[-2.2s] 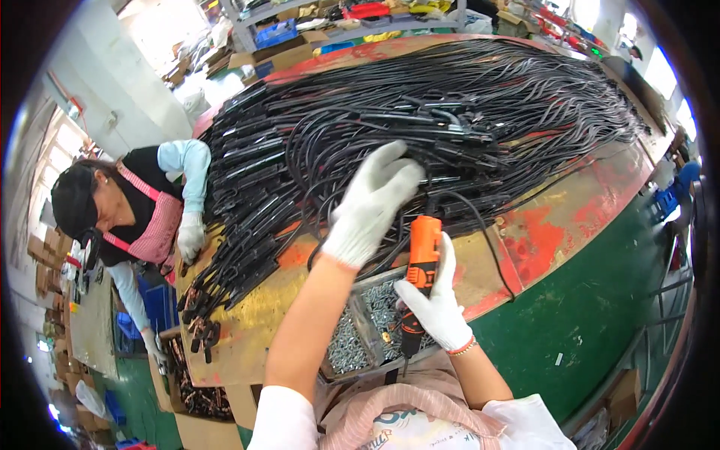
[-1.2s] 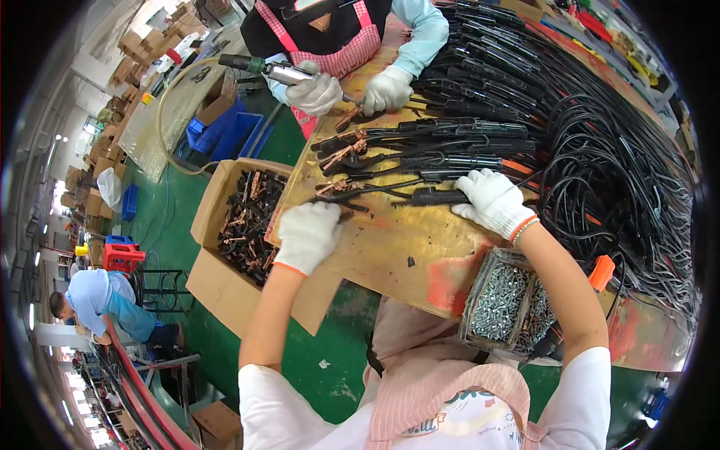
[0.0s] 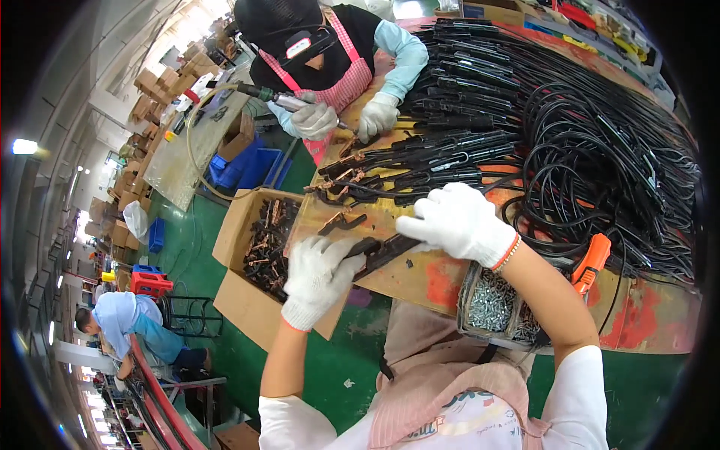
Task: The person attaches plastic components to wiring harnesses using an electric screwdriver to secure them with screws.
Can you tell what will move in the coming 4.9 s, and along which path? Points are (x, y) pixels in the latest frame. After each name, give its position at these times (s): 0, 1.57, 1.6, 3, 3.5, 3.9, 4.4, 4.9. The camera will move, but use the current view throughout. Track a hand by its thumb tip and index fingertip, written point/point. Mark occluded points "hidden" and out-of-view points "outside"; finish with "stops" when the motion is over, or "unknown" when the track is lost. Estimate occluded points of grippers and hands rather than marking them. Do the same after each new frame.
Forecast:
orange and black electric screwdriver: (587, 272) (587, 272) (587, 272) (587, 272) (581, 280) (579, 276) (599, 296) (633, 291)
black electrode holder with cable: (388, 250) (508, 237) (503, 237) (498, 229) (448, 227) (470, 224) (458, 230) (463, 219)
left hand: (358, 265)/(357, 250) (463, 233)/(467, 206) (458, 234)/(463, 206) (491, 255)/(472, 211) (466, 246)/(464, 251) (493, 257)/(480, 255) (479, 258)/(471, 259) (478, 237)/(488, 256)
right hand: (414, 239)/(411, 226) (532, 149)/(535, 170) (536, 148)/(538, 172) (521, 157)/(526, 159) (563, 308)/(592, 283) (564, 284)/(604, 264) (587, 298)/(608, 276) (653, 292)/(661, 243)

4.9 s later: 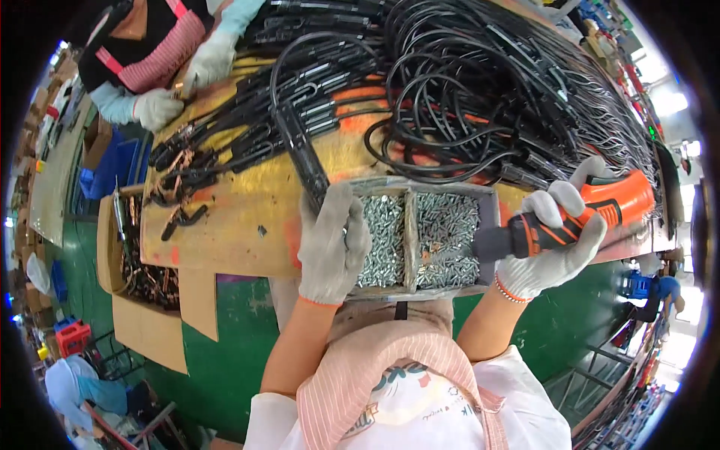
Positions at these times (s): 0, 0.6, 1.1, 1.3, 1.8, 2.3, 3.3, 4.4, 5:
orange and black electric screwdriver: (568, 222) (511, 240) (510, 236) (526, 237) (519, 204) (515, 237) (568, 237) (546, 179) (512, 161)
left hand: (334, 183)/(353, 204) (332, 191)/(343, 213) (337, 189)/(350, 213) (340, 190)/(350, 211) (274, 199)/(348, 210) (290, 194)/(360, 215) (316, 191)/(335, 206) (371, 201)/(340, 187) (368, 202)/(341, 188)
right hand: (603, 225)/(601, 164) (495, 225)/(539, 184) (481, 212)/(528, 180) (524, 218)/(557, 182) (558, 175)/(559, 147) (546, 234)/(571, 155) (554, 201)/(593, 176) (584, 149)/(595, 120) (529, 124)/(538, 98)

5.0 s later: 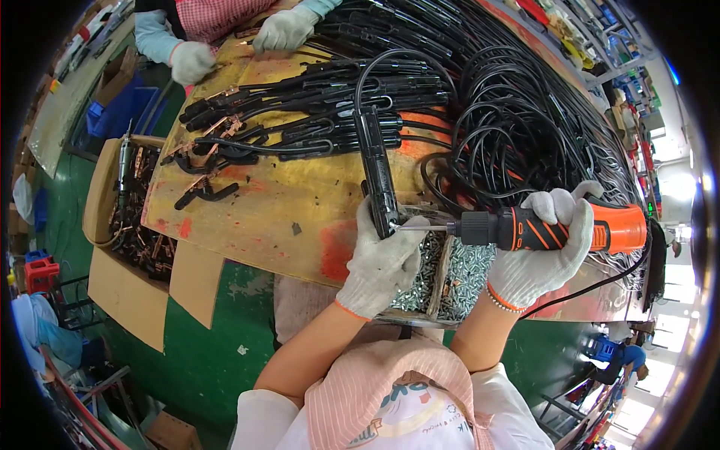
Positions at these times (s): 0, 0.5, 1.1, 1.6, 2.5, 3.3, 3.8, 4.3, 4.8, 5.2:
orange and black electric screwdriver: (557, 228) (560, 235) (551, 230) (567, 219) (600, 313) (523, 264) stops
left hand: (419, 226)/(389, 204) (421, 228)/(387, 202) (412, 235)/(392, 198) (414, 225)/(387, 199) (606, 233)/(599, 197) (274, 223)/(257, 193) (278, 230)/(265, 204) (318, 243)/(306, 216) (237, 272)/(225, 247) (199, 201)/(194, 184)
right hand: (584, 209)/(592, 188) (585, 221)/(598, 188) (560, 209)/(582, 161) (524, 195)/(562, 152) (579, 301)/(598, 296) (490, 249)/(534, 215) (505, 252)/(533, 231) (504, 256)/(522, 236) (506, 242)/(523, 223) (517, 254)/(548, 239)

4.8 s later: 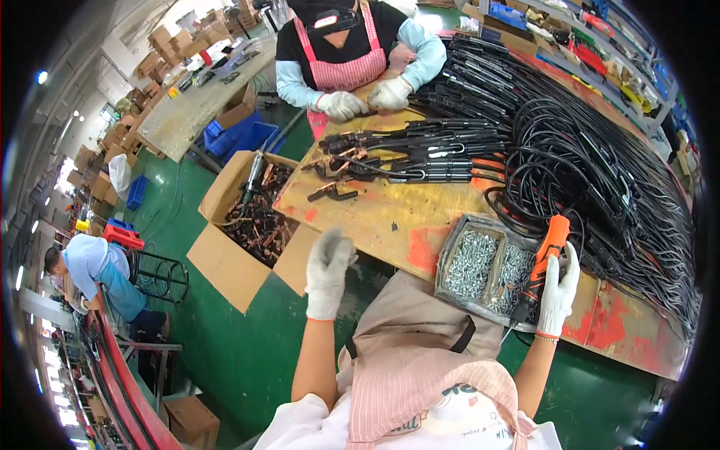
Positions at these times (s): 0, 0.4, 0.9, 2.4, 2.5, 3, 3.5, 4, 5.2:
orange and black electric screwdriver: (542, 268) (542, 268) (542, 268) (542, 268) (542, 268) (542, 268) (542, 268) (542, 268) (579, 282)
black electrode holder with cable: (430, 175) (430, 175) (429, 182) (427, 211) (464, 229) (477, 231) (495, 231) (493, 215) (445, 204)
left hand: (347, 244)/(341, 230) (330, 196)/(327, 186) (321, 187)/(323, 178) (396, 222)/(420, 228) (446, 267)/(450, 235) (452, 224)/(464, 215) (474, 234)/(480, 215) (483, 243)/(467, 202) (440, 212)/(467, 227)
right hand: (554, 259)/(568, 244) (559, 263)/(584, 246) (456, 194)/(450, 170) (453, 230)/(451, 201) (488, 169)/(483, 156) (506, 152)/(505, 155) (535, 153)/(529, 139) (516, 155)/(529, 142) (563, 280)/(581, 267)

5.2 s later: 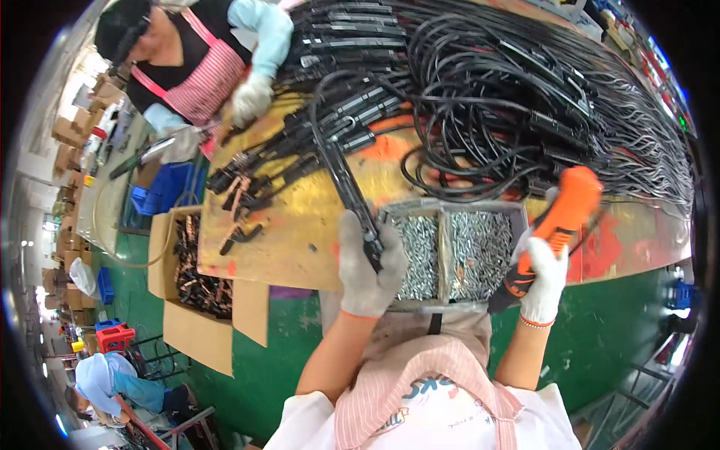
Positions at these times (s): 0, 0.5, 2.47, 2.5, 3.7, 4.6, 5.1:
orange and black electric screwdriver: (551, 234) (538, 228) (504, 234) (502, 234) (568, 232) (537, 188) (498, 180)
left hand: (346, 220)/(386, 222) (373, 220)/(372, 202) (342, 210)/(375, 210) (343, 210)/(374, 209) (335, 212)/(372, 217) (404, 228)/(385, 217) (399, 228)/(384, 210)
right hand: (530, 240)/(549, 208) (543, 215)/(556, 174) (482, 202)/(514, 146) (480, 202)/(512, 147) (545, 207)/(580, 187) (566, 150)/(564, 134) (519, 144)/(520, 130)

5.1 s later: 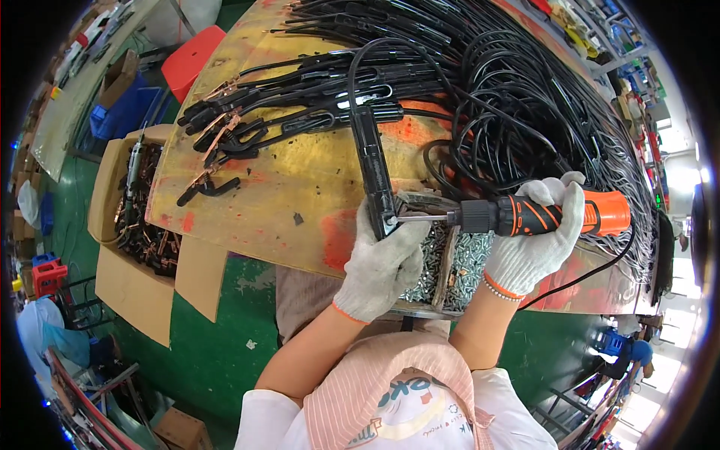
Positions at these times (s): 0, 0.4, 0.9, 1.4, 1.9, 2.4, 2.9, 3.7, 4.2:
orange and black electric screwdriver: (548, 215) (556, 222) (565, 225) (553, 204) (624, 338) (592, 285) (519, 248) (521, 230) (521, 230)
black electrode holder with cable: (374, 171) (378, 172) (386, 173) (383, 176) (477, 136) hidden hidden hidden hidden
black electrode holder with cable: (324, 120) (324, 120) (324, 120) (324, 120) (324, 120) (324, 120) (324, 120) (255, 219) (249, 250)
left hand: (423, 225)/(397, 197) (428, 228)/(394, 196) (421, 225)/(378, 194) (419, 228)/(384, 197) (494, 220)/(494, 193) (621, 195)/(601, 164) (245, 201)/(241, 181) (189, 243)/(186, 209) (243, 265)/(233, 219)
right hand: (577, 192)/(576, 178) (584, 198)/(590, 179) (586, 215)/(591, 152) (596, 176)/(554, 132) (621, 333)/(637, 313) (573, 281)/(608, 278) (508, 243)/(544, 218) (312, 213)/(294, 178) (290, 259)/(297, 221)

